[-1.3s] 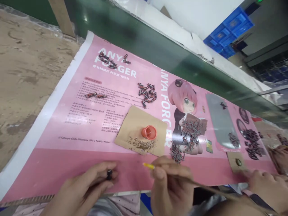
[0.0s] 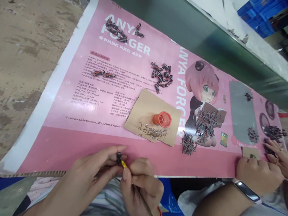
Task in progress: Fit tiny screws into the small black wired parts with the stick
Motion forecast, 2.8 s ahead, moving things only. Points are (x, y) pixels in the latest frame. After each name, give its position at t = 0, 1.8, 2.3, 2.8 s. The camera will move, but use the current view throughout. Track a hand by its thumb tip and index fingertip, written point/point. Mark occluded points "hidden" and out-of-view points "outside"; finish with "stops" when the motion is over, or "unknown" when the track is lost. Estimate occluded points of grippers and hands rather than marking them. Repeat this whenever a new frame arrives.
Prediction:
wooden stick with yellow tip: (139, 193) (263, 151) (273, 170) (154, 193)
left hand: (116, 165)/(129, 154) (122, 158)/(121, 147) (122, 158)/(122, 146) (117, 159)/(118, 147)
right hand: (132, 170)/(130, 194) (178, 121)/(171, 129) (185, 125)/(179, 131) (131, 168)/(131, 180)

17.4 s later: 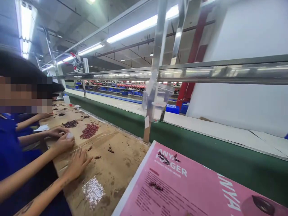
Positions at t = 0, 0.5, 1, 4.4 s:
left hand: (96, 155)/(95, 149) (118, 149)/(119, 144) (129, 155)/(127, 153) unknown

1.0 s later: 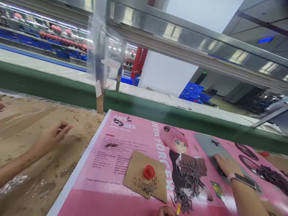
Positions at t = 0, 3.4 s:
wooden stick with yellow tip: (179, 210) outside
right hand: (212, 157)/(211, 159) (144, 213)/outside

